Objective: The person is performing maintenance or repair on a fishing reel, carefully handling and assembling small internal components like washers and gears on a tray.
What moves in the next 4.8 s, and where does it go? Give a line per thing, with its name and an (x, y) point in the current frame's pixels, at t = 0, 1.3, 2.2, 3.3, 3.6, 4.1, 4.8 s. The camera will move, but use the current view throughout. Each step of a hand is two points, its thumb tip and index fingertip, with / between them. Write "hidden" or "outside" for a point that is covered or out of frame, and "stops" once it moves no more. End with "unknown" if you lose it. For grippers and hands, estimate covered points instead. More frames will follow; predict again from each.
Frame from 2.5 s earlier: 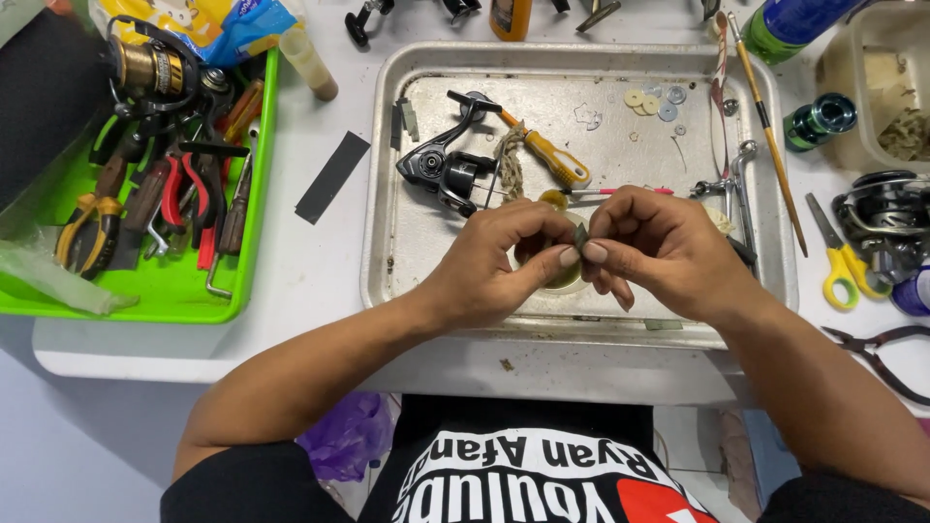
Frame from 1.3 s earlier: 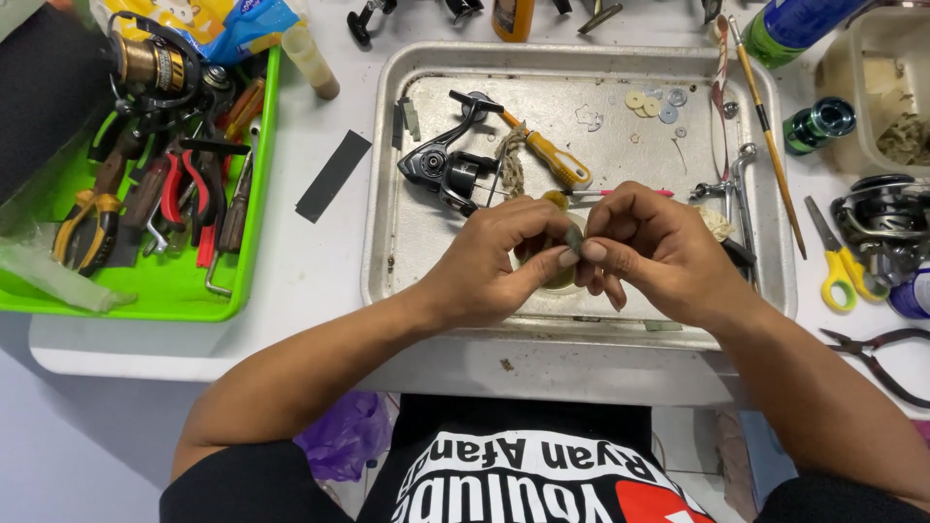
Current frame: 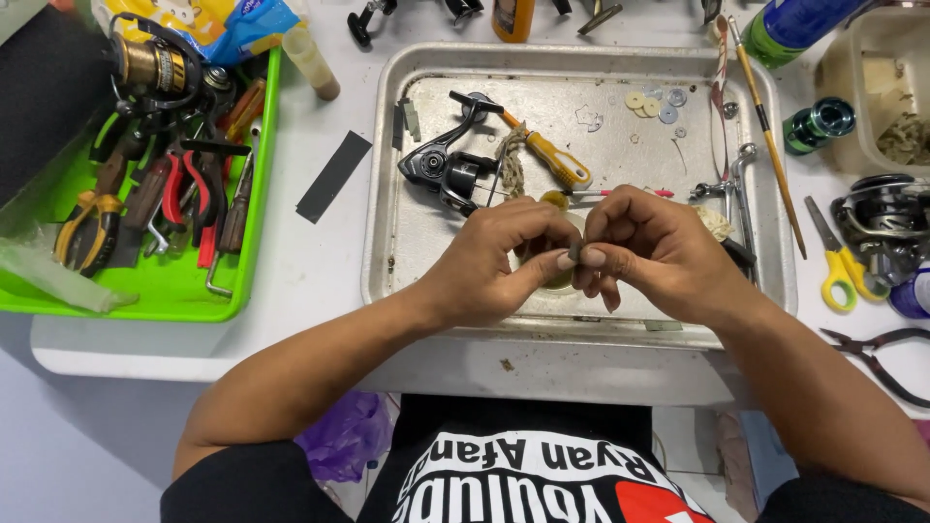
small piece of grey sandpaper: (575, 250) (569, 264) (564, 265) (573, 271) (567, 280) (567, 285) (562, 289)
left hand: (573, 255)/(583, 250) (579, 263)/(588, 261) (581, 268)/(586, 265) (578, 267)/(582, 272) (575, 264)/(583, 269) (576, 271)/(581, 275) (573, 278)/(575, 282)
right hand: (584, 255)/(583, 246) (587, 264)/(587, 256) (583, 267)/(582, 257) (590, 270)/(590, 255) (583, 276)/(583, 264) (580, 278)/(578, 267) (579, 291)/(577, 260)

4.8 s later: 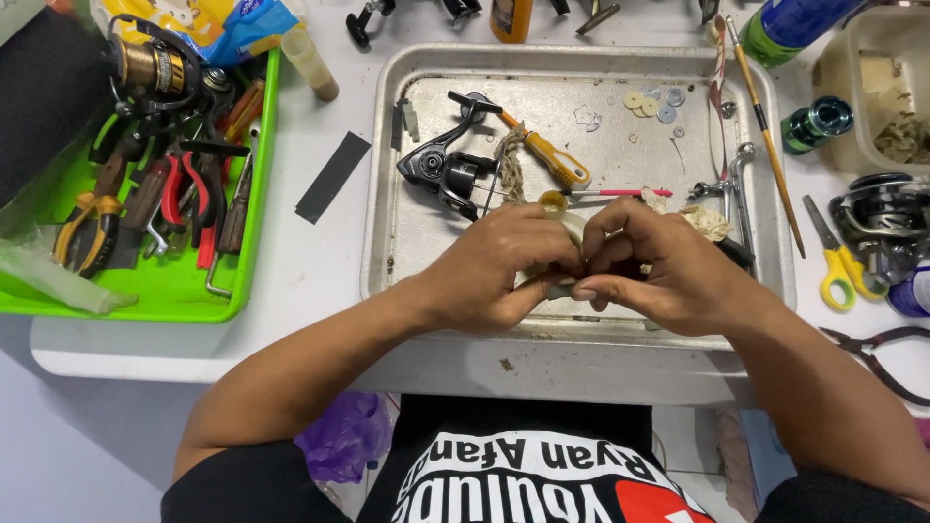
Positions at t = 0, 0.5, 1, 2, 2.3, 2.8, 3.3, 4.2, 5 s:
small piece of grey sandpaper: (561, 289) (560, 289) (606, 222) (578, 261) (609, 237) (576, 256) (578, 256) (594, 244) (597, 246)
left hand: (572, 278)/(574, 282) (574, 282)/(577, 283) (571, 249)/(571, 245) (576, 259)/(593, 255) (576, 247)/(585, 242) (572, 249)/(582, 246) (573, 255)/(585, 249) (572, 238)/(582, 233) (574, 249)/(583, 253)
right hand: (578, 291)/(576, 260) (575, 292)/(576, 260) (618, 222)/(617, 221) (583, 259)/(591, 259) (614, 236)/(621, 243) (583, 250)/(571, 264) (584, 251)/(573, 264) (599, 242)/(598, 256) (596, 239)/(603, 251)

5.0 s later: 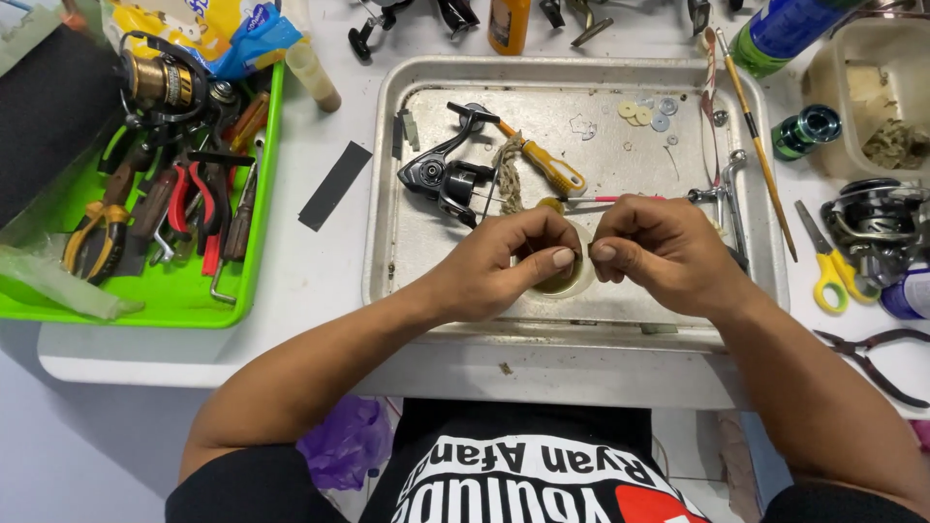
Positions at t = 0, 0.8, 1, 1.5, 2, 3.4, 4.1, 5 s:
right hand: (590, 245)/(598, 257) (598, 255)/(608, 258) (583, 271)/(594, 271) (587, 257)/(595, 263) (597, 248)/(597, 256) (582, 266)/(581, 282) (574, 274)/(575, 285) (601, 255)/(585, 263)

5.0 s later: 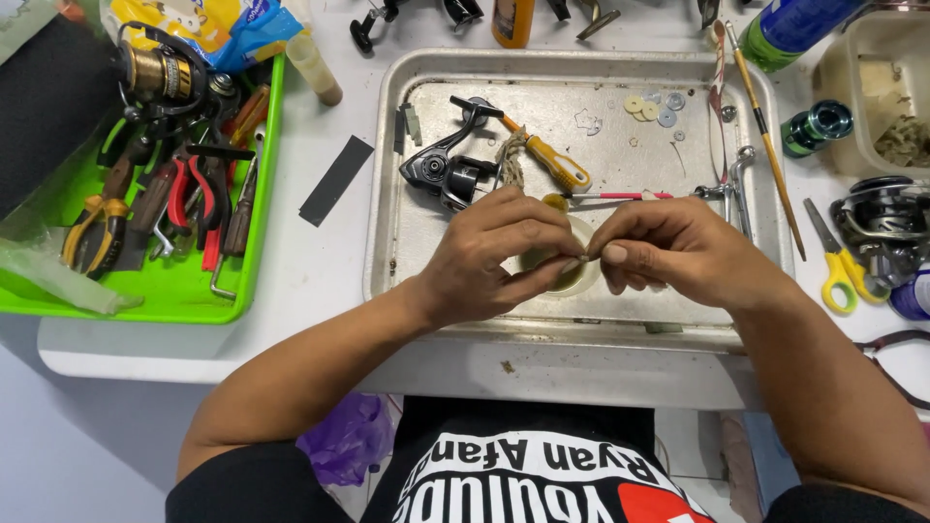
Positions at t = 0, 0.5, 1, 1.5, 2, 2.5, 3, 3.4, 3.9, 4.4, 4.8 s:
tiny brass reel part: (584, 257) (582, 250) (576, 239) (575, 241) (573, 241) (570, 241) (574, 247) (576, 252) (580, 258) (565, 240) hidden
left hand: (580, 266)/(578, 247) (576, 265)/(574, 245) (570, 243)/(575, 233) (569, 241)/(574, 232) (579, 265)/(591, 261) (565, 242)/(570, 238) (575, 260)/(581, 252) (577, 261)/(586, 253) (574, 256)/(578, 251) (559, 246)/(564, 238) (574, 254)/(579, 246)
right hand: (606, 253)/(589, 262) (591, 260)/(591, 245) (598, 237)/(592, 228) (591, 255)/(597, 248) (574, 277)/(575, 275) (596, 249)/(587, 237) (580, 264)/(573, 265) (578, 271)/(577, 269) (590, 265)/(586, 269) (601, 254)/(587, 242) (583, 257)/(578, 246)

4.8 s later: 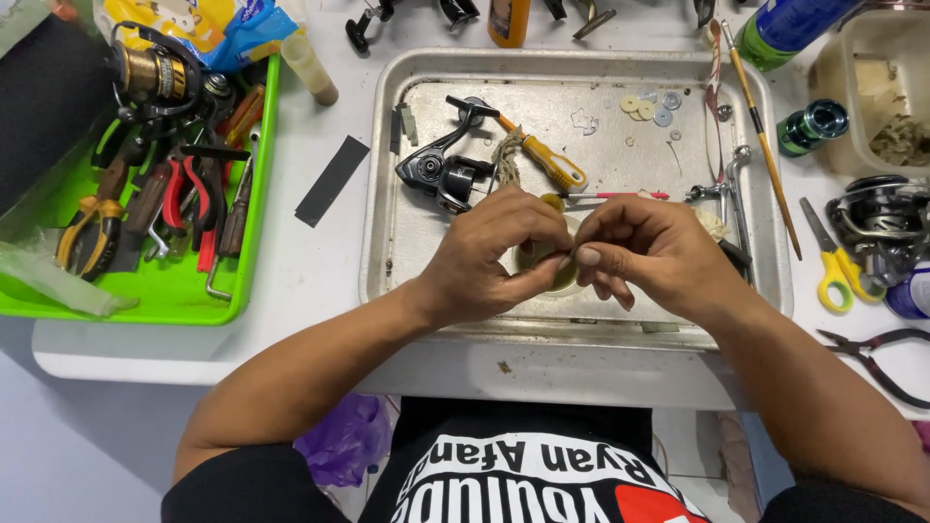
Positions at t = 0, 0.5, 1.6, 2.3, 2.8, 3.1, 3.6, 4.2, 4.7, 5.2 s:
small piece of grey sandpaper: (575, 254) hidden hidden (588, 246) (576, 261) (579, 255) (587, 250) (595, 219) (585, 224) (571, 244)
left hand: (570, 254)/(575, 246) (567, 253)/(572, 247) (570, 259)/(575, 255) (564, 248)/(567, 242) (571, 255)/(572, 249) (569, 252)/(570, 245) (568, 244)/(569, 235) (564, 238)/(564, 229) (561, 233)/(562, 226) (567, 253)/(571, 244)
right hand: (580, 256)/(575, 246) (578, 259)/(569, 257) (577, 267)/(573, 267) (596, 252)/(589, 248) (578, 261)/(573, 258) (583, 259)/(584, 260) (592, 251)/(601, 244) (603, 221)/(591, 220) (592, 232)/(587, 224) (571, 247)/(570, 264)

